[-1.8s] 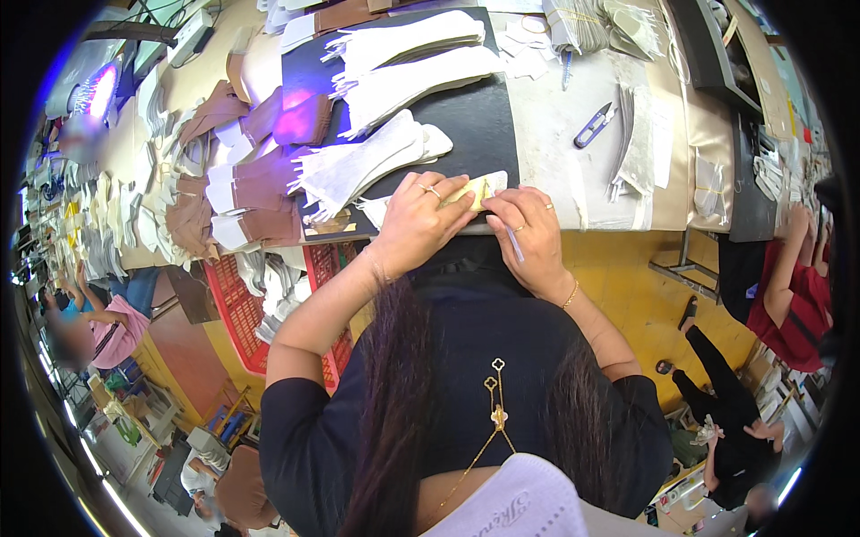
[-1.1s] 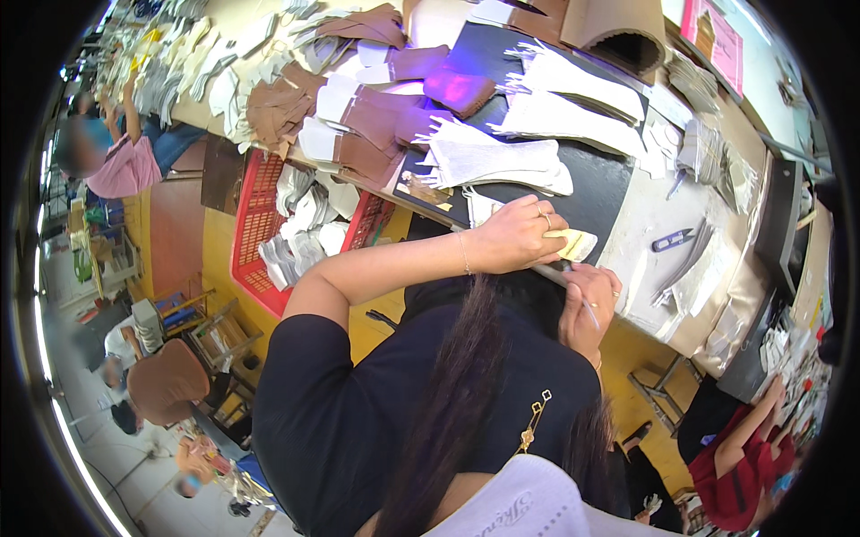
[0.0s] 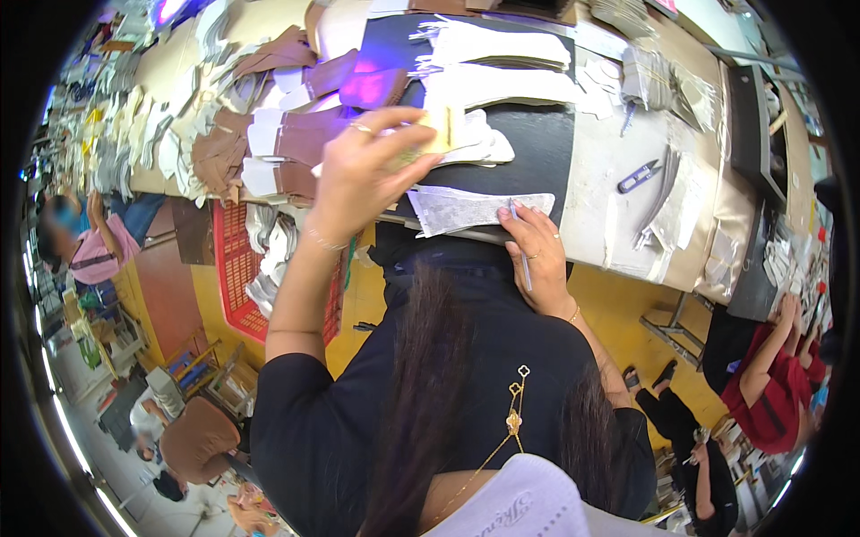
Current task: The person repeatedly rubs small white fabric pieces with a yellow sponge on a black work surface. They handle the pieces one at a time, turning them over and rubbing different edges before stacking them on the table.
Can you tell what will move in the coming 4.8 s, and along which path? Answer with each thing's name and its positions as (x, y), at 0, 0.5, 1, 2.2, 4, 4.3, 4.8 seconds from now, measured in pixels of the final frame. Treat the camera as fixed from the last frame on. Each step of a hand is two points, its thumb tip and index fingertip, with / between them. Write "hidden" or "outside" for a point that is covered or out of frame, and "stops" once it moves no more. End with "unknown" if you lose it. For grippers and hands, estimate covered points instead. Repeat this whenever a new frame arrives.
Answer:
yellow slotted template: (423, 137) (503, 206) (497, 208) (492, 205) (506, 210) stops
thin marking pen: (523, 259) (583, 254) (575, 262) (555, 263) (560, 259) (540, 261) (560, 255)
left hand: (428, 156)/(421, 132) (500, 229)/(509, 212) (494, 228)/(504, 213) (491, 221)/(495, 199) (507, 231)/(515, 214) (506, 228)/(515, 210) (499, 227)/(503, 205)
right hand: (507, 239)/(504, 215) (572, 225)/(571, 201) (558, 229)/(561, 209) (531, 236)/(537, 217) (541, 234)/(543, 222) (522, 245)/(524, 236) (540, 234)/(542, 214)

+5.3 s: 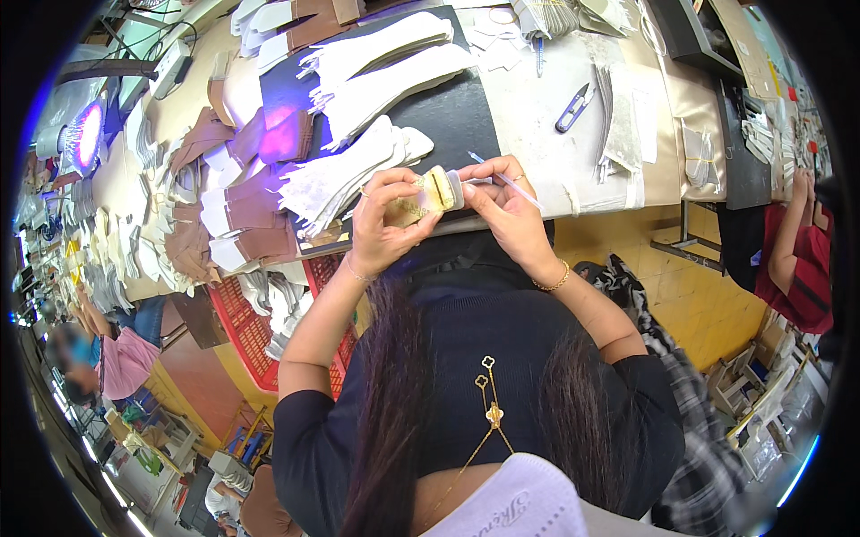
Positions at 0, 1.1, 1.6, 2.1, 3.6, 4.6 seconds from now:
yellow slotted template: (423, 196) (393, 167) (449, 195) (450, 196) (375, 211) (446, 190)
thin marking pen: (508, 181) (532, 196) (536, 211) (503, 229) (497, 233) (524, 215)
white fabric piece: (417, 199) (366, 166) hidden hidden hidden hidden
white fabric piece: hidden (436, 211) (431, 207) (428, 207) (359, 210) hidden
left hand: (437, 214)/(416, 186) (401, 193)/(394, 176) (459, 213)/(455, 195) (460, 212)/(459, 192) (394, 223)/(368, 194) (455, 211)/(455, 191)
right hand: (467, 185)/(469, 174) (503, 176)/(508, 161) (509, 180)/(505, 163) (484, 200)/(476, 194) (476, 214)/(474, 198) (505, 195)/(500, 179)

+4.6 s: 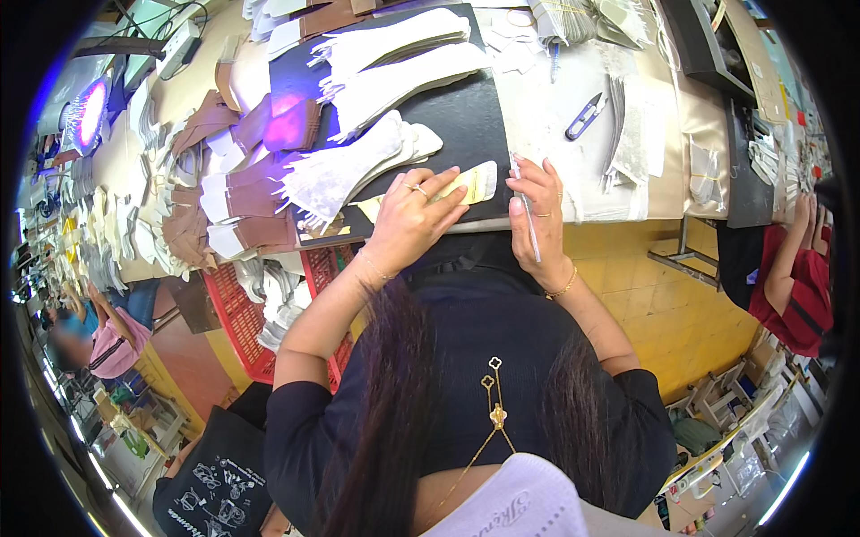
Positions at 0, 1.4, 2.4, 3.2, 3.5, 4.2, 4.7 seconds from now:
yellow slotted template: (451, 189) (437, 197) (462, 185) (466, 187) (468, 186) (304, 178) (373, 144)
thin marking pen: (528, 220) (499, 233) (539, 225) (520, 229) (545, 232) (493, 222) (551, 219)
white fabric piece: hidden (478, 175) (438, 196) (434, 200) (439, 197) (299, 183) hidden
left hand: (459, 211)/(460, 190) (444, 216)/(432, 193) (473, 205)/(472, 186) (469, 205)/(473, 184) (475, 204)/(479, 186) (320, 194)/(299, 171) (393, 167)/(388, 149)
right hand: (511, 199)/(507, 182) (484, 208)/(484, 194) (519, 194)/(520, 179) (501, 211)/(496, 205) (522, 197)/(521, 183) (473, 206)/(472, 187) (524, 185)/(517, 166)

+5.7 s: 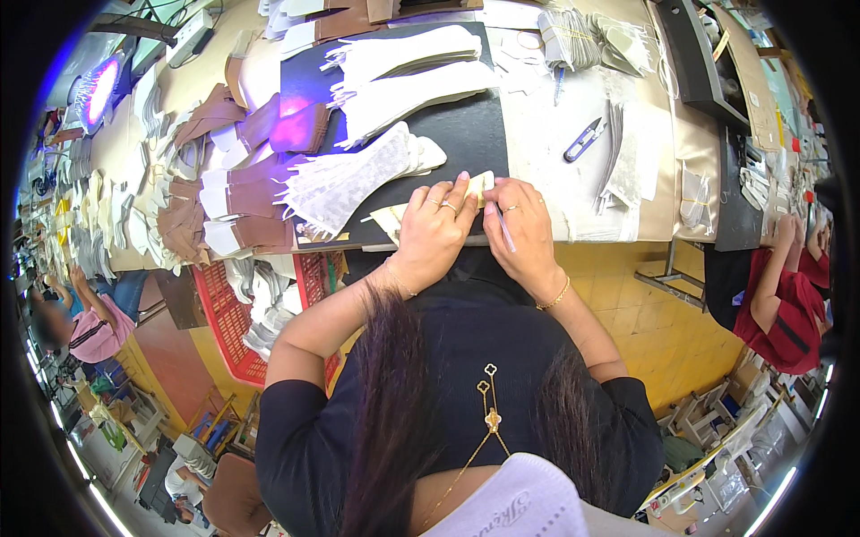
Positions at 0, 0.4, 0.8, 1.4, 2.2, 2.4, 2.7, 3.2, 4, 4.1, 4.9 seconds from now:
yellow slotted template: (465, 192) (465, 196) (455, 196) (438, 191) (533, 143) (534, 158) stops
thin marking pen: (505, 231) (549, 230) (550, 217) (509, 204) (532, 193) (484, 191) (430, 167) (424, 169) (498, 157) (496, 165) hidden
loose stack of white fabric pieces: (355, 175) (355, 175) (355, 175) (355, 175) (364, 171) (364, 186) (356, 196) (344, 197) (426, 174) (425, 174) (477, 151)
white fabric piece: (433, 207) (433, 209) (381, 158) hidden hidden hidden hidden hidden hidden hidden hidden
left hand: (465, 215)/(469, 195) (475, 214)/(478, 192) (458, 212)/(459, 176) (427, 196)/(435, 141) (381, 194)/(372, 146) (386, 203)/(379, 162) (394, 208)/(389, 168) (295, 178)/(287, 163) (418, 202)/(433, 139) (416, 198)/(428, 141) (488, 155)/(482, 132)
right hand: (491, 208)/(489, 199) (527, 201)/(519, 195) (530, 193)/(518, 189) (473, 203)/(469, 187) (506, 169)/(508, 145) (439, 199)/(452, 148) (399, 208)/(405, 137) (398, 208)/(396, 166) (465, 193)/(459, 151) (461, 194)/(454, 148) (605, 150)/(626, 155)

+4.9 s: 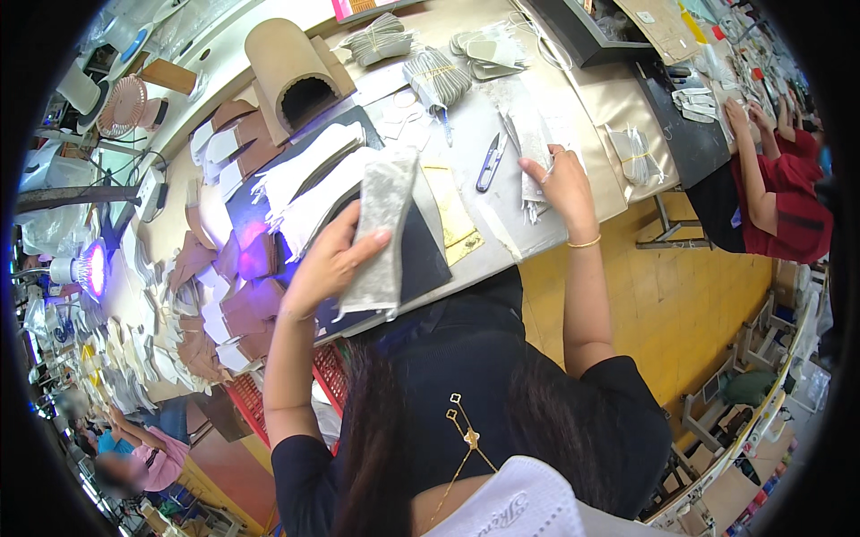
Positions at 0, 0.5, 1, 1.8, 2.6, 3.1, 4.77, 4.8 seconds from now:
yellow slotted template: (451, 211) (451, 211) (451, 211) (451, 211) (451, 211) (461, 238) (393, 254) (393, 254)
thin marking pen: hidden hidden hidden hidden (494, 209) hidden (479, 266) (475, 265)
blue thread snips: (490, 162) hidden hidden (511, 183) (502, 186) (495, 188) stops
loose stack of white fabric pieces: (380, 231) (511, 185) (531, 136) (496, 146) (489, 124) stops
small stack of grey-white fabric pieces: (531, 154) (559, 141) (568, 135) stops
thick stack of white fabric pieces: hidden hidden hidden hidden (339, 184) (353, 201) (373, 269) (373, 269)
left hand: (391, 229)/(388, 208) (524, 154)/(510, 158) (535, 121)/(506, 116) (503, 208)/(515, 188) (352, 208)/(327, 173) (358, 226)/(347, 190) (403, 272)/(397, 253) (404, 272)/(398, 252)
right hand: (520, 158)/(547, 150) (550, 146)/(579, 142) (564, 119)/(581, 113) (518, 151)/(505, 125) (473, 198)/(466, 181) (486, 285)/(465, 266) (435, 243)/(437, 247) (430, 243)/(433, 247)

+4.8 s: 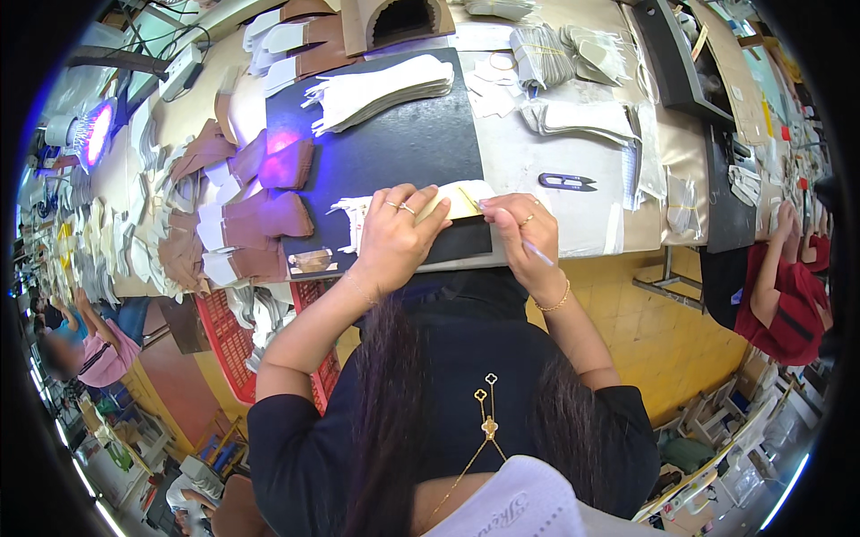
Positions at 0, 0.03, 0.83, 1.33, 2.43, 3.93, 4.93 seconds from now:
yellow slotted template: (446, 204) (446, 204) (443, 198) (407, 184) (442, 195) stops
thin marking pen: (529, 247) (526, 245) (536, 223) (494, 244) (527, 233) (532, 222) (552, 230)
white fabric piece: (419, 208) (419, 208) (418, 203) (388, 189) (374, 149) stops
left hand: (443, 225)/(445, 204) (444, 225)/(446, 203) (441, 215)/(437, 189) (402, 205)/(391, 171) (441, 216)/(442, 195) (443, 216)/(444, 198) (447, 214)/(447, 191)
right hand: (496, 209)/(493, 213) (491, 207)/(488, 211) (514, 206)/(506, 184) (466, 236)/(472, 192) (503, 210)/(502, 186) (506, 182)/(489, 188) (510, 191)/(506, 209)

